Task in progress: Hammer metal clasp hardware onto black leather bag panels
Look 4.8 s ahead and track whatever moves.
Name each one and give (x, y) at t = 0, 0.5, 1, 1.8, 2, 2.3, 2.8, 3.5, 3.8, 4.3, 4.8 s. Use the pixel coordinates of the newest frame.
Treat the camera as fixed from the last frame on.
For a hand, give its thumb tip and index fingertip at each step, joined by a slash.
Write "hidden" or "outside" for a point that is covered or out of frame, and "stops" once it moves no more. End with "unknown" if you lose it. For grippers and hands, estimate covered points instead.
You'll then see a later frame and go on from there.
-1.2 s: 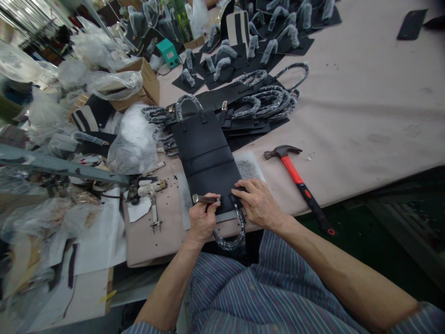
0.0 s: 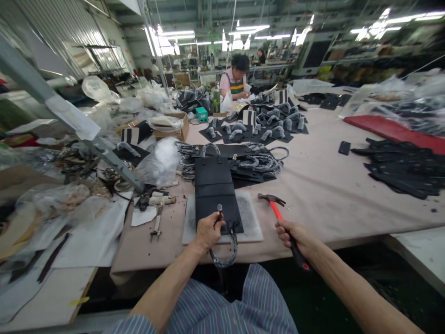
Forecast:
red and black claw hammer: (283, 225) (274, 206) (282, 206) (286, 224) stops
flat metal pronged punch: (220, 213) (222, 213) (221, 213) (219, 214) (216, 205) (188, 192) (182, 202) (175, 215) stops
left hand: (221, 220)/(224, 219) (222, 221)/(224, 220) (222, 221)/(224, 220) (223, 220)/(224, 217) (220, 213)/(220, 213) (196, 199)/(194, 204) (173, 218)/(169, 221) (159, 226)/(153, 230) (167, 216)/(165, 218) (182, 209)/(182, 207) (180, 205)/(180, 204)
right hand: (276, 220)/(278, 224) (269, 214)/(280, 226) (276, 214)/(283, 225) (243, 222)/(238, 213) (234, 225)/(228, 218) stops

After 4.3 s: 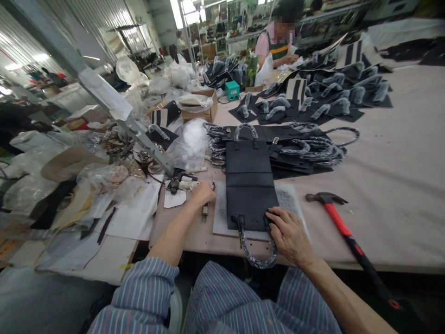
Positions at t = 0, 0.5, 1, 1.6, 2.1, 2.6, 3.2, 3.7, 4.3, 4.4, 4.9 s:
red and black claw hammer: (344, 232) (344, 232) (344, 232) (344, 232) (344, 232) (344, 232) (343, 230) (339, 218) (313, 241) (326, 228) (331, 223)
thin metal hole punch: (213, 186) (213, 186) (253, 208) (250, 208) (250, 208) (254, 211) (253, 215) stops
left hand: (210, 198)/(210, 195) (209, 193)/(209, 192) (257, 210)/(254, 212) (254, 210)/(251, 209) (254, 210)/(252, 211) (254, 213)/(257, 216) (255, 216)/(259, 219) stops
right hand: (273, 224)/(265, 216) (273, 223)/(266, 215) (273, 223)/(266, 215) (274, 223)/(267, 214) (274, 223)/(267, 214) (274, 223)/(267, 215) (333, 228)/(336, 220) (331, 220)/(331, 231) (311, 232)/(322, 247) (315, 228)/(325, 241) (322, 222)/(328, 236)

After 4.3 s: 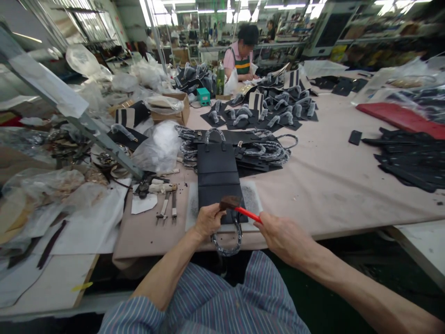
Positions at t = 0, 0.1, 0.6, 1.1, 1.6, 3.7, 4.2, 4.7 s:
red and black claw hammer: (263, 222) (270, 210) (278, 208) (291, 213) stops
thin metal hole punch: (222, 210) (222, 208) (223, 210) (220, 207) (198, 184) (183, 213) stops
left hand: (223, 211)/(226, 213) (223, 211)/(227, 212) (223, 211)/(226, 213) (224, 208)/(226, 210) (205, 188)/(206, 190) unknown
right hand: (260, 215)/(268, 225) (262, 210)/(270, 220) (273, 208)/(277, 218) (240, 213)/(235, 205) (236, 215)/(230, 208) unknown

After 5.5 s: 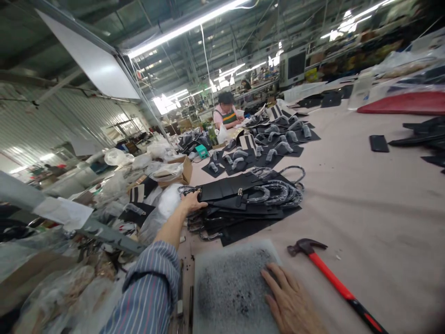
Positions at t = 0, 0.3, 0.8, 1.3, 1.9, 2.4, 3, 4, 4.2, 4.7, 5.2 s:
black leather bag panel with clasp: (221, 190) (220, 191) (216, 228) (223, 245) (224, 251) (222, 251) (224, 250) (221, 247) stops
metal two-pronged punch: (170, 299) (170, 299) (170, 299) (170, 299) (170, 299) (170, 299) (172, 298) (191, 290) (191, 292) (192, 297) (195, 299)
left hand: (205, 204)/(198, 195) (202, 208)/(197, 196) (225, 277)/(224, 267) outside/(273, 317) outside (201, 315)/(205, 307) (174, 310)/(166, 312) (203, 298)/(203, 289) (203, 299)/(202, 293) (206, 303)/(204, 297) (208, 306)/(206, 300)
right hand: (268, 294)/(261, 273) (270, 294)/(260, 271) (270, 294)/(262, 273) (275, 294)/(263, 274) (269, 306)/(260, 286) (267, 305)/(260, 286) (266, 303)/(259, 285) (266, 301)/(259, 283) stops

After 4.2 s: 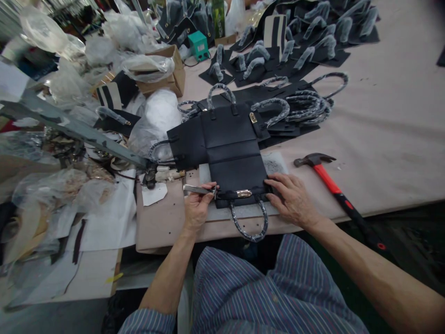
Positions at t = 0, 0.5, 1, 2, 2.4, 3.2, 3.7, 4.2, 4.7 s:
red and black claw hammer: (337, 192) (337, 192) (337, 192) (337, 192) (337, 192) (332, 188) (338, 181) (344, 132) (269, 190)
metal two-pronged punch: (198, 189) (200, 192) (203, 193) (204, 202) (208, 196) (218, 184) (219, 185) (217, 184) (220, 187)
left hand: (212, 193)/(210, 190) (216, 195)/(212, 192) (218, 197)/(215, 193) (217, 200)/(217, 197) (219, 198)/(219, 194) (222, 196)/(225, 193) stops
right hand: (268, 194)/(264, 182) (269, 194)/(263, 182) (269, 193)/(264, 182) (269, 193)/(264, 182) (269, 192)/(264, 182) (326, 182)/(331, 177) (325, 170)/(320, 179) (286, 160)/(288, 176) (278, 177)/(292, 188)

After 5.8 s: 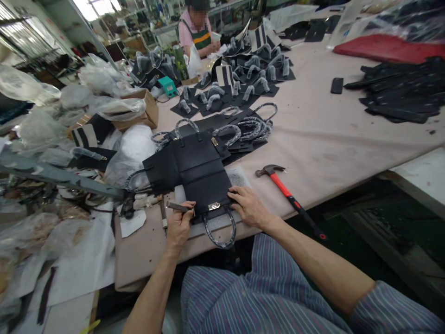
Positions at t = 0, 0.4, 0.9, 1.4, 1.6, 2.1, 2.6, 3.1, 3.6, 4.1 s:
metal two-pronged punch: (179, 208) (172, 205) (210, 192) (210, 190) (212, 189) (213, 190) (221, 196) (221, 195) (218, 191) (222, 192)
left hand: (191, 210)/(193, 208) (185, 207)/(186, 206) (221, 196)/(222, 193) (223, 194)/(224, 191) (224, 194)/(224, 191) (225, 194)/(226, 191) (229, 197)/(230, 195) stops
right hand: (234, 204)/(226, 196) (235, 204)/(227, 195) (240, 206)/(230, 194) (241, 205)/(234, 196) (241, 204)/(234, 196) (241, 204)/(235, 196) (240, 204)/(238, 200) (241, 206)/(238, 201) (241, 206)/(237, 201) (246, 202)/(242, 196)

